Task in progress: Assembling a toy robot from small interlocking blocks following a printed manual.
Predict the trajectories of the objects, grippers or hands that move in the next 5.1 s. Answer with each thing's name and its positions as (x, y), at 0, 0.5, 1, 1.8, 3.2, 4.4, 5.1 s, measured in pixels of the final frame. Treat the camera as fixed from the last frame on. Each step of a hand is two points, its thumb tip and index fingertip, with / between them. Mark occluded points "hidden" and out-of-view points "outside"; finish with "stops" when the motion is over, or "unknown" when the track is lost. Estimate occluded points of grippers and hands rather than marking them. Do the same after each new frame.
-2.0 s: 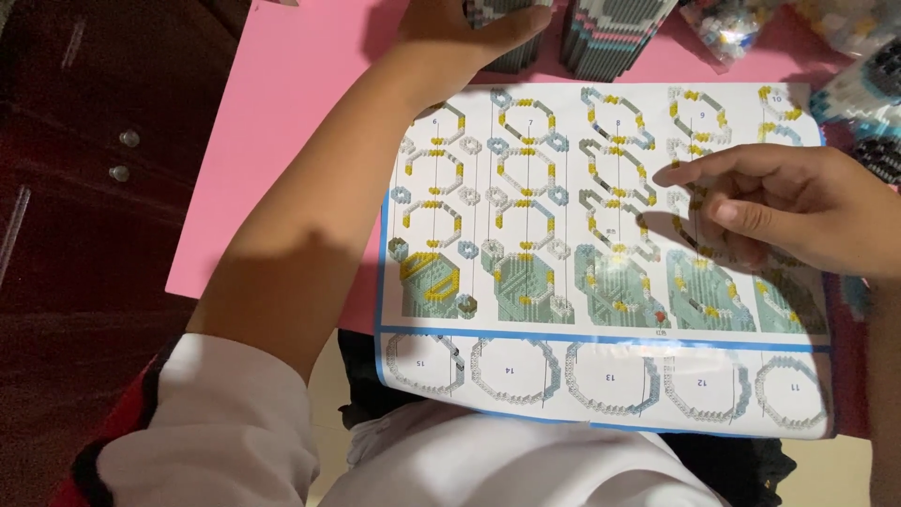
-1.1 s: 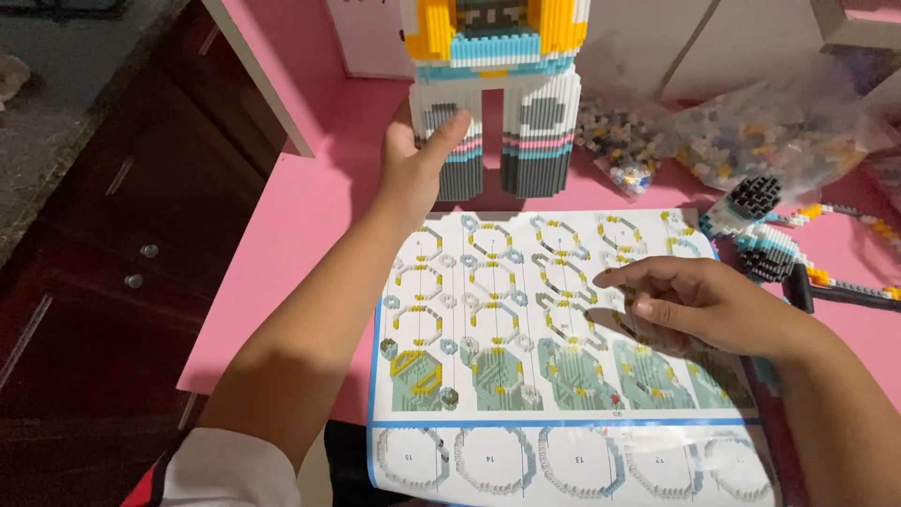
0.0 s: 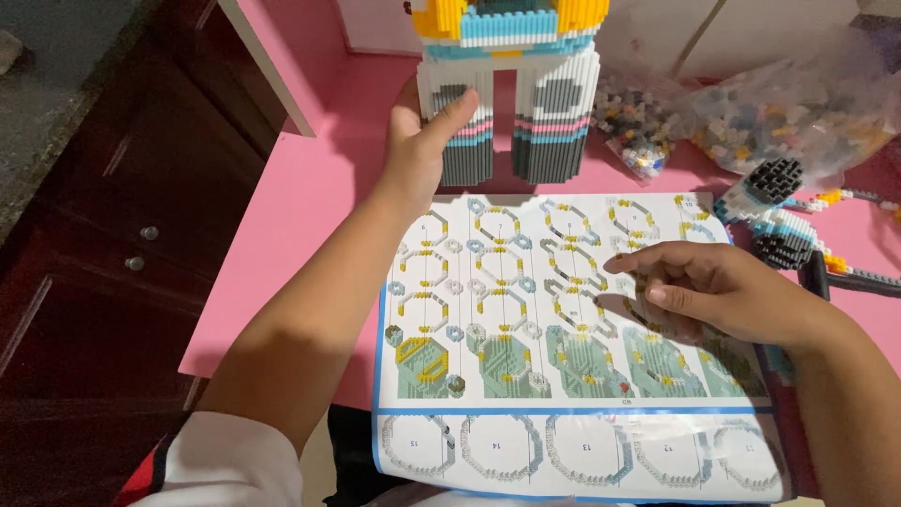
partly built block robot body with legs: (507, 63) (521, 70) (312, 66) (235, 87) (520, 89) (466, 52) (472, 50)
left hand: (470, 96)/(451, 89) (486, 108)/(473, 78) (341, 82)/(395, 113) (272, 124)/(357, 150) (486, 124)/(444, 93) (409, 100)/(358, 63) (524, 145)/(467, 76)

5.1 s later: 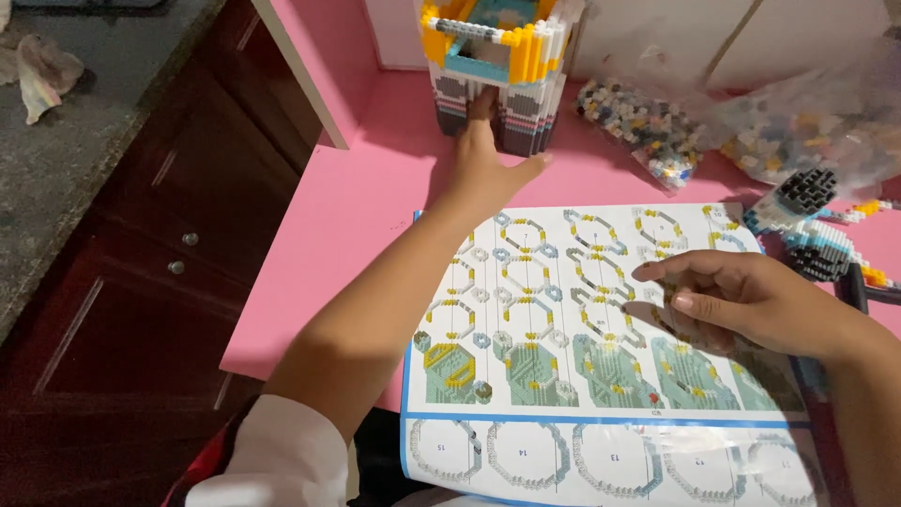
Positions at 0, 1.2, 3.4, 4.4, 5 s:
partly built block robot body with legs: (496, 63) (466, 76) (447, 157) stops
white block section with blue rim: (776, 211) (776, 211) (776, 211) (794, 231) (559, 297)
dark gray block section with blue rim: (808, 190) (808, 190) (808, 190) (844, 224) (588, 302)
left hand: (546, 154)/(491, 88) (454, 112)/(420, 118) (474, 103)/(455, 89) (516, 267)/(519, 224) (535, 251)/(540, 248)
right hand: (677, 301)/(636, 276) (676, 303)/(633, 279) (647, 340)/(624, 278) (800, 247)/(844, 190) (593, 334)/(599, 272)

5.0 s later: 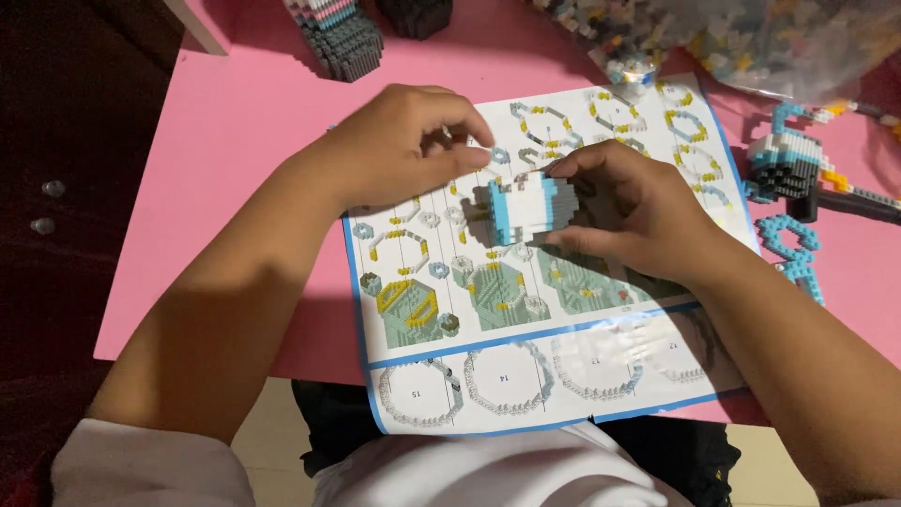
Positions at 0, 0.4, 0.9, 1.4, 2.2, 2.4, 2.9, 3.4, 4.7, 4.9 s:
white block section with blue rim: (518, 207) (516, 195) (528, 188) (521, 182) (532, 161) (548, 178) (561, 178) (526, 153) (454, 107) (465, 112)
dark gray block section with blue rim: (560, 203) (558, 210) (575, 191) (563, 198) (542, 210) (545, 230) (552, 228) (549, 202) (498, 108) (502, 129)
left hand: (483, 159)/(487, 155) (496, 236)/(515, 178) (499, 216)/(517, 171) (518, 214)/(537, 157) (536, 193)/(549, 128) (549, 214)/(564, 145) (505, 232)/(564, 136) (535, 235)/(520, 121) (484, 105)/(446, 115) (489, 118)/(476, 88)
right hand: (556, 243)/(556, 173) (549, 249)/(567, 156) (570, 211)/(572, 160) (545, 231)/(560, 158) (541, 240)/(579, 119) (541, 251)/(574, 144) (551, 255)/(596, 141) (560, 239)/(583, 179) (564, 238)/(553, 200) (571, 229)/(554, 185)

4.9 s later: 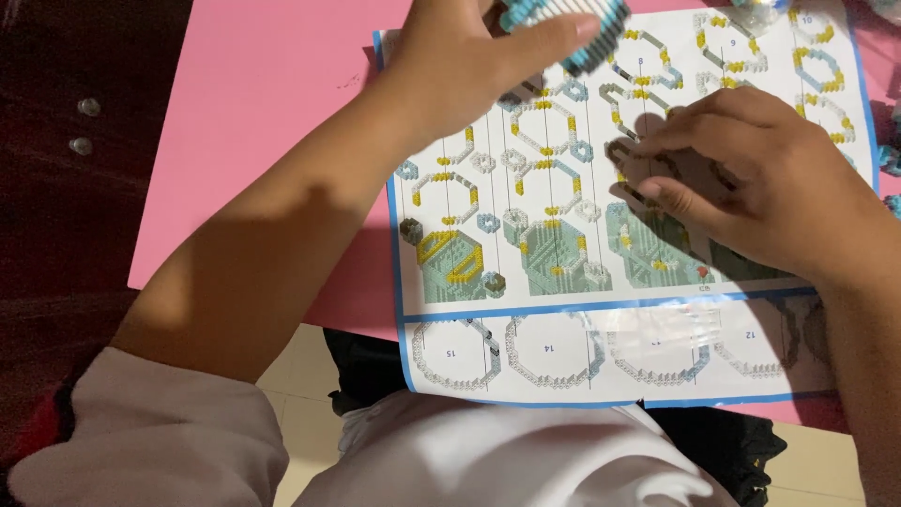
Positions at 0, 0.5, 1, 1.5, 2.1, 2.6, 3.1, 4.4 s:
white block section with blue rim: (556, 17) (620, 120) (625, 111) (629, 112) (729, 62) outside (753, 41) (624, 120)
dark gray block section with blue rim: (600, 45) (636, 178) (646, 170) (670, 159) (779, 111) outside (789, 88) (685, 133)
left hand: (586, 29)/outside (630, 169)/(621, 119) (642, 144)/(641, 90) (642, 153)/(630, 94) (575, 93)/outside (527, 132)/(537, 26) (529, 133)/(538, 42) (659, 150)/(658, 109)
right hand: (653, 186)/(642, 129) (645, 208)/(668, 155) (649, 200)/(656, 152) (655, 185)/(658, 154) (809, 83)/(733, 77) outside/(841, 52) (804, 73)/(748, 88) (660, 160)/(660, 142)

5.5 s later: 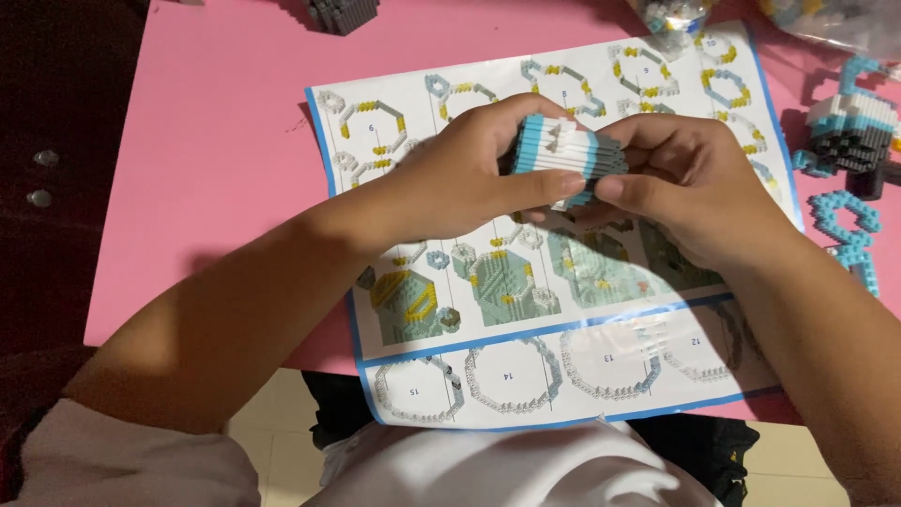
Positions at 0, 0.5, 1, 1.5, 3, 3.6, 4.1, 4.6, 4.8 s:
white block section with blue rim: (552, 152) (553, 154) (549, 146) (496, 81) (489, 69) (490, 72) stops
dark gray block section with blue rim: (605, 162) (606, 163) (605, 163) (599, 166) (573, 198) stops
left hand: (577, 182)/(581, 146) (584, 185)/(584, 146) (579, 159)/(590, 136) (533, 102)/(530, 50) (512, 87)/(497, 32) (514, 90)/(499, 37) (513, 92)/(504, 30) (517, 95)/(512, 35) (515, 97)/(515, 37)
right hand: (597, 187)/(584, 166) (588, 189)/(578, 165) (609, 159)/(590, 150) (611, 199)/(585, 145) (590, 229)/(558, 174) (600, 231)/(570, 175) (599, 230)/(568, 179) (591, 233)/(561, 173) (590, 235)/(557, 172)

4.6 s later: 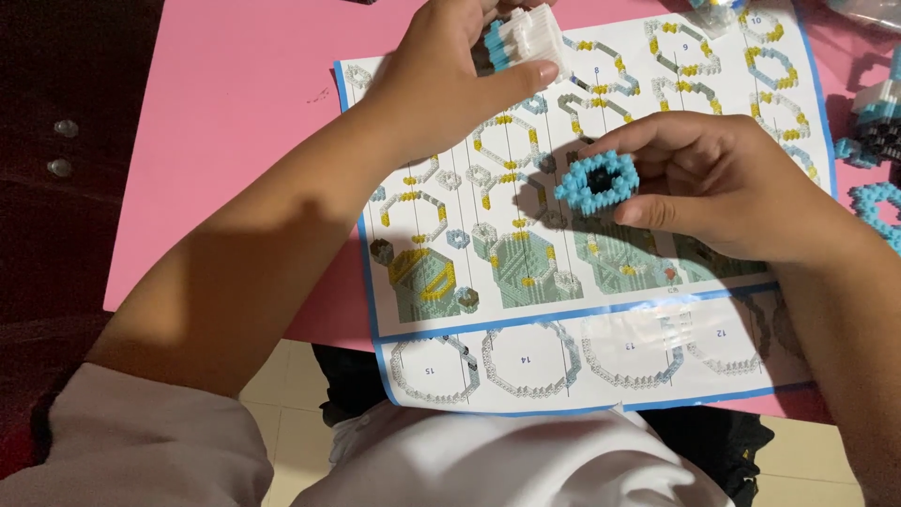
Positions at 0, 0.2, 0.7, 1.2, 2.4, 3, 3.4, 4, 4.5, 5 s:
dark gray block section with blue rim: (598, 182) (597, 182) (596, 181) (602, 172) (598, 174) (596, 189) (598, 206) (597, 203) (601, 195) (591, 187)
left hand: (550, 67)/(549, 2) (547, 69)/(551, 4) (549, 75)/(549, 7) (548, 76)/(549, 12) (547, 76)/(553, 16) (542, 89)/(557, 7) (539, 90)/(547, 17) stops
right hand: (619, 216)/(590, 152) (618, 217)/(586, 151) (616, 215)/(576, 147) (622, 201)/(578, 135) (621, 208)/(580, 138) (619, 226)/(588, 154) (619, 246)/(596, 171) (614, 248)/(594, 169) (612, 233)/(604, 164) (605, 220)/(590, 161)

